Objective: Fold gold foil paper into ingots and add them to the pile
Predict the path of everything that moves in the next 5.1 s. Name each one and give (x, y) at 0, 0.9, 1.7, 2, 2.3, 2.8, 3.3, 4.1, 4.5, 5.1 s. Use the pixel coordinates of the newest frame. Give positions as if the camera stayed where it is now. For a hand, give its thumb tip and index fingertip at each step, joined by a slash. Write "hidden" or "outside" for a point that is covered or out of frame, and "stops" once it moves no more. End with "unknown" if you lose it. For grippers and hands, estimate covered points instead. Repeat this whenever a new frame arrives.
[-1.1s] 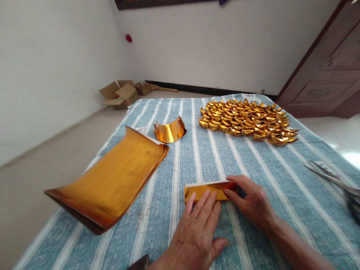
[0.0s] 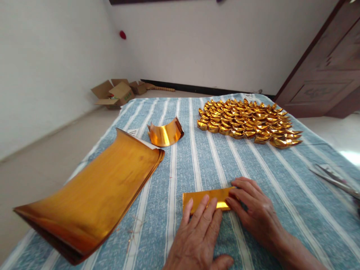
left hand: (225, 258)/(221, 212) (225, 256)/(223, 212) (229, 255)/(224, 211) (229, 256)/(223, 211) (227, 252)/(223, 211) (231, 254)/(226, 213) (229, 257)/(224, 212) (190, 252)/(193, 219) (182, 244)/(187, 222) (192, 207)/(189, 206)
right hand: (232, 196)/(228, 196) (231, 197)/(227, 198) (224, 203)/(228, 198) (229, 204)/(229, 194) (240, 201)/(231, 189) (235, 198)/(229, 187) (224, 201)/(218, 186) (224, 200)/(216, 187) (223, 200)/(216, 186) (227, 200)/(220, 188)

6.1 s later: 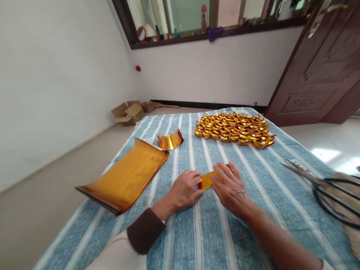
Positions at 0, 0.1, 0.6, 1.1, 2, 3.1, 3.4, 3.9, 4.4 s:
left hand: (203, 191)/(202, 188) (203, 192)/(202, 187) (202, 194)/(202, 188) (202, 186)/(205, 190) (205, 186)/(205, 187) (220, 217)/(215, 198) stops
right hand: (215, 182)/(210, 179) (210, 187)/(207, 185) (208, 189)/(209, 193) (210, 189)/(211, 195) (212, 186)/(213, 192) stops

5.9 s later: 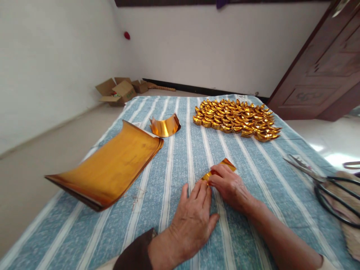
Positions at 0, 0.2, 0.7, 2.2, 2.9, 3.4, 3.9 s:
left hand: (220, 214)/(213, 189) (219, 213)/(212, 187) (220, 214)/(214, 187) (211, 212)/(200, 185) (204, 195)/(207, 182) (205, 178)/(205, 176) (206, 171)/(211, 171)
right hand: (212, 180)/(210, 184) (213, 181)/(210, 184) (214, 191)/(207, 187) (218, 193)/(216, 194) (215, 192)/(209, 193) (226, 177)/(222, 178) (221, 187)/(221, 193)

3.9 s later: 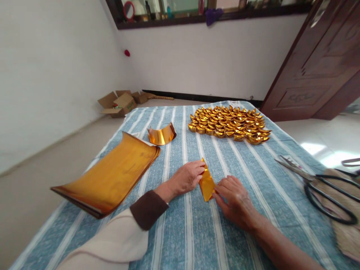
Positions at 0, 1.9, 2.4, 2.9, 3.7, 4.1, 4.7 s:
small folded gold foil sheet: (206, 182) (204, 182) (203, 183) (202, 183) (200, 183) (199, 180) (200, 176)
left hand: (201, 176)/(206, 176) (208, 200)/(207, 179) (206, 198)/(208, 180) (204, 196)/(208, 179) (199, 195)/(207, 183) (191, 195)/(197, 192) (195, 192)/(199, 189)
right hand: (214, 191)/(215, 197) (212, 200)/(211, 203) (213, 199)/(214, 202) (209, 197)/(210, 200) (205, 203)/(203, 187) (202, 202)/(204, 188) (205, 183)/(204, 182)

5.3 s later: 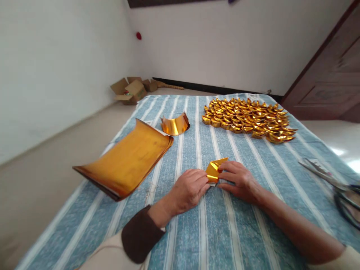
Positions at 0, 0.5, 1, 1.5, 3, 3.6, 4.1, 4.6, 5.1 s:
left hand: (209, 185)/(211, 184) (210, 185)/(210, 187) (212, 190)/(210, 189) (209, 188)/(206, 191) (202, 175)/(199, 182) stops
right hand: (218, 184)/(215, 179) (220, 183)/(217, 183) (220, 184)/(218, 184) (220, 183)/(217, 184) (209, 174)/(214, 181) (209, 174)/(214, 180) (209, 173)/(214, 181) (212, 178)/(207, 174) (212, 180)/(206, 174)

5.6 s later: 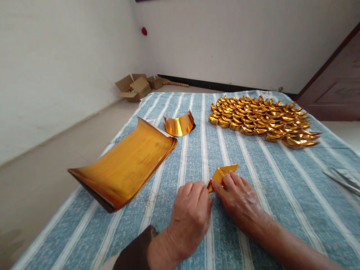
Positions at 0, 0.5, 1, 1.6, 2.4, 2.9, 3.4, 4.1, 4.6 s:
left hand: (209, 197)/(210, 199) (227, 229)/(218, 202) (227, 226)/(218, 199) (230, 223)/(217, 190) (227, 219)/(219, 189) (224, 220)/(218, 190) (224, 221)/(218, 190) (220, 218)/(217, 192) (207, 210)/(210, 192)
right hand: (220, 189)/(214, 182) (221, 190)/(214, 181) (220, 189)/(215, 181) (219, 188)/(215, 185) (220, 184)/(217, 185) (225, 184)/(217, 184) stops

